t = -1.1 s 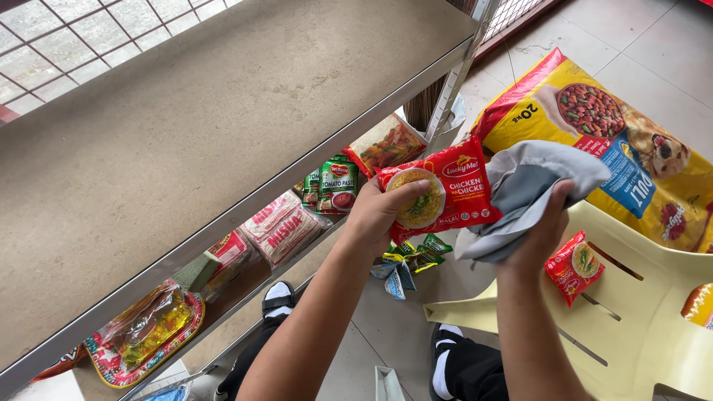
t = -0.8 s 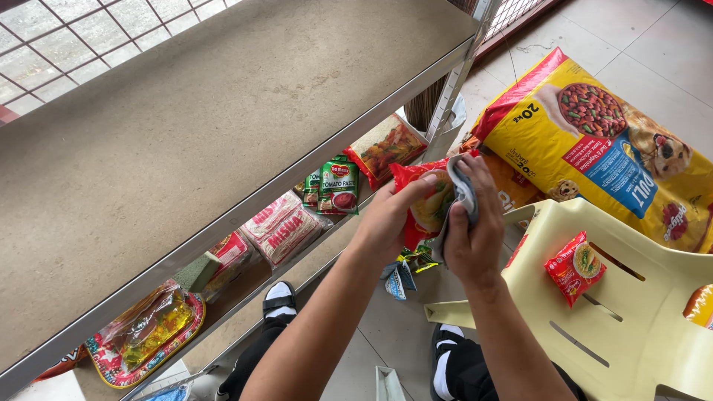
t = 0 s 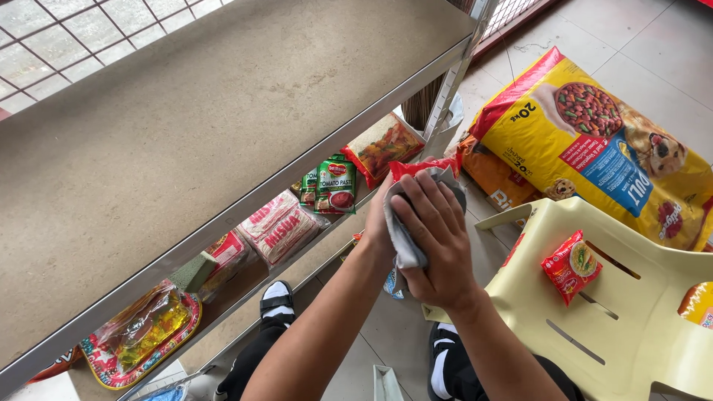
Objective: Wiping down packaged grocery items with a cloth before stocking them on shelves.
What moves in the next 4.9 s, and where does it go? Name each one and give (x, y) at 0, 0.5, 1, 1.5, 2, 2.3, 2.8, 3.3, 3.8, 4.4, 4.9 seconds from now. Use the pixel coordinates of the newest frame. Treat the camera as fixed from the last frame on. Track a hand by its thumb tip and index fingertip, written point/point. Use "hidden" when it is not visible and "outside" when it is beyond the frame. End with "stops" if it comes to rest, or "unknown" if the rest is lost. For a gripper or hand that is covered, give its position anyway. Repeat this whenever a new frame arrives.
red instant noodle packet: (424, 195) (428, 194) (413, 203) (415, 213) (421, 211) (420, 210) (419, 182) (425, 190) (447, 207) (438, 216) (450, 206)
gray wiping cloth: (419, 218) (425, 219) (429, 214) (437, 213) (434, 215) (436, 209) (427, 218) (426, 215) (484, 211) (482, 230) (494, 214)
left hand: (397, 169)/(433, 163) (401, 170)/(443, 172) (401, 166)/(449, 172) (402, 165)/(453, 173) (404, 178)/(445, 180) (402, 171)/(451, 177) (367, 166)/(419, 160) (373, 168)/(436, 172) (450, 204)/(465, 188) (434, 213)/(435, 198) (440, 214)/(442, 196)
right hand: (411, 239)/(411, 184) (420, 243)/(421, 182) (419, 234)/(420, 179) (419, 235)/(433, 182) (420, 225)/(429, 176) (430, 216)/(437, 172) (408, 239)/(415, 190) (417, 231)/(415, 184) (509, 177)/(484, 166) (468, 198)/(460, 188) (505, 179)/(502, 183)

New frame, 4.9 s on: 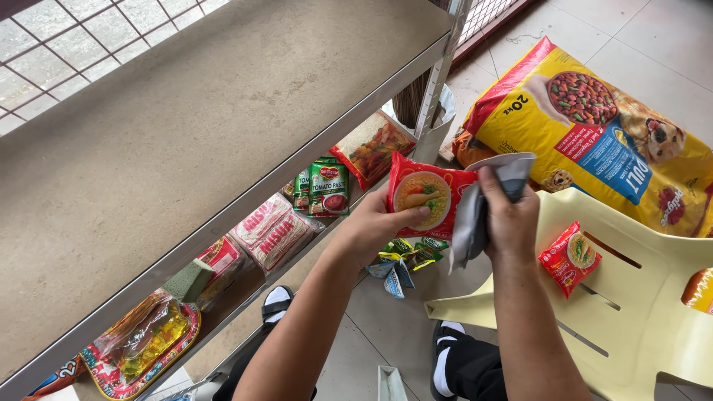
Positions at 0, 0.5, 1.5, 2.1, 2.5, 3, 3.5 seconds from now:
red instant noodle packet: (437, 200) (418, 190) (413, 178) (406, 164) (396, 166) (420, 187) (429, 194)
gray wiping cloth: (481, 206) (435, 208) (478, 184) (427, 209) (460, 218) (451, 206) (464, 194)
left hand: (426, 210)/(428, 191) (427, 221)/(430, 195) (398, 184)/(404, 170) (389, 175)/(399, 162) (382, 169)/(392, 157) (408, 189)/(417, 178) (420, 205)/(422, 183)
right hand: (490, 170)/(488, 174) (422, 214)/(418, 169) (479, 183)/(487, 146) (423, 218)/(425, 178) (470, 239)/(451, 191) (446, 207)/(441, 176) (452, 203)/(445, 163)

